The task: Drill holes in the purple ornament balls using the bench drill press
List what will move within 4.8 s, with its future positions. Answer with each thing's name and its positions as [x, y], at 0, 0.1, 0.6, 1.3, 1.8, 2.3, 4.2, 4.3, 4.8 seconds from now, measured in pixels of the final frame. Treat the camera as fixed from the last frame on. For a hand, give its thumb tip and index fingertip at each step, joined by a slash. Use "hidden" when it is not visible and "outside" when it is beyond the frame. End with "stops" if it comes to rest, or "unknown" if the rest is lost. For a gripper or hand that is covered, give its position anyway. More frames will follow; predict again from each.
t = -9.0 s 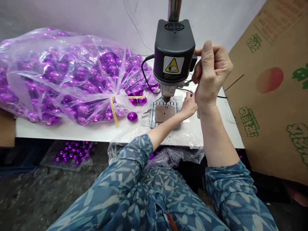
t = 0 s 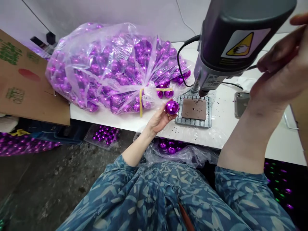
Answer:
shiny purple ornament ball: [172, 108] [178, 107] [191, 104] [197, 106] [196, 106] [196, 106] hidden hidden hidden
shiny purple ornament ball: [169, 93] [169, 93] [169, 93] [169, 93] [169, 93] [169, 93] [171, 91] [171, 92] [178, 97]
drill press lever with red knob: [269, 62] [268, 62] [272, 63] [271, 63] [263, 78] [251, 88] hidden [269, 61] [269, 60]
left hand: [169, 103]/[173, 102] [175, 103]/[175, 99] [192, 107]/[191, 97] [199, 112]/[195, 102] [200, 112]/[195, 102] [200, 113]/[196, 102] [173, 97]/[173, 90] [172, 97]/[173, 90] [178, 97]/[178, 91]
right hand: outside/[293, 25] outside/[293, 25] outside/[289, 28] outside/[289, 29] outside/[278, 58] [291, 79]/[263, 84] unknown

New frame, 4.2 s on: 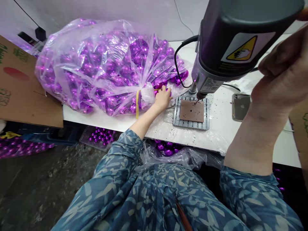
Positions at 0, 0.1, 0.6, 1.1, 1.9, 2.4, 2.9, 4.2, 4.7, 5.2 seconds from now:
shiny purple ornament ball: [168, 92] [169, 93] [175, 100] [182, 105] [192, 108] [194, 108] [194, 108] [183, 131] hidden hidden
drill press lever with red knob: hidden [270, 65] [270, 64] [270, 67] [271, 67] [271, 75] [258, 89] [271, 63] stops
left hand: [170, 97]/[171, 91] [169, 98]/[171, 91] [175, 98]/[176, 93] [180, 96]/[183, 98] [193, 113]/[192, 102] [195, 115]/[193, 104] [195, 115]/[193, 103] [186, 136]/[186, 129] [173, 91]/[178, 90] [172, 85]/[176, 82]

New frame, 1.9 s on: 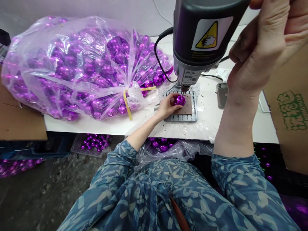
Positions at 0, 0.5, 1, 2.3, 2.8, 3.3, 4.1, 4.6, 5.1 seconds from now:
shiny purple ornament ball: [180, 101] [182, 101] [181, 101] [172, 124] hidden hidden hidden hidden hidden
shiny purple ornament ball: [157, 80] [157, 80] [157, 80] [157, 80] [157, 79] [160, 84] [180, 100] stops
drill press lever with red knob: [239, 51] [238, 59] [231, 74] [240, 48] [240, 47] [240, 47] [239, 49] [237, 61] [231, 76]
left hand: [182, 106]/[180, 95] [184, 108]/[181, 97] [184, 107]/[181, 97] [177, 130]/[176, 122] [160, 87]/[165, 85] [158, 80]/[161, 77] [182, 106]/[180, 95] stops
right hand: outside/[247, 10] outside/[245, 29] [264, 50]/[241, 61] outside outside outside outside/[252, 3] outside/[247, 28] [262, 58]/[242, 62]

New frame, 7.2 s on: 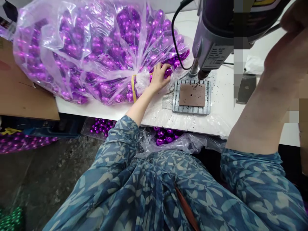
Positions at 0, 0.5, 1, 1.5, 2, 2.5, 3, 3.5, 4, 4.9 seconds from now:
shiny purple ornament ball: [167, 73] [183, 87] [189, 87] [192, 88] [195, 91] [196, 90] [196, 90] [195, 90] [195, 90] hidden
drill press lever with red knob: hidden [285, 22] [286, 23] [286, 21] [289, 22] [280, 42] [266, 59] [257, 65] [288, 19] [275, 22]
left hand: [173, 77]/[171, 68] [182, 83]/[182, 81] [190, 93]/[189, 83] [193, 94]/[189, 81] [196, 98]/[194, 85] [198, 97]/[193, 86] [197, 97]/[193, 86] [199, 96]/[193, 87] [198, 95]/[190, 86] [171, 143]/[176, 141]

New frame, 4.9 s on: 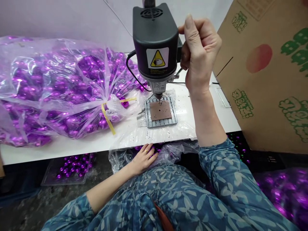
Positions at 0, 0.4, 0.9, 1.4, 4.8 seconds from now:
drill press lever with red knob: [185, 63] [186, 58] [187, 50] [187, 53] [187, 53]
white tissue: hidden hidden [194, 81] [197, 83] [203, 90]
left hand: [153, 157]/[157, 155] [169, 155]/[174, 153] [187, 143]/[193, 136] [199, 108]/[197, 103] [202, 89]/[200, 90]
right hand: outside/[178, 35] [183, 16]/[182, 31] outside/[183, 26] [194, 83]/[198, 77] [202, 89]/[204, 89]

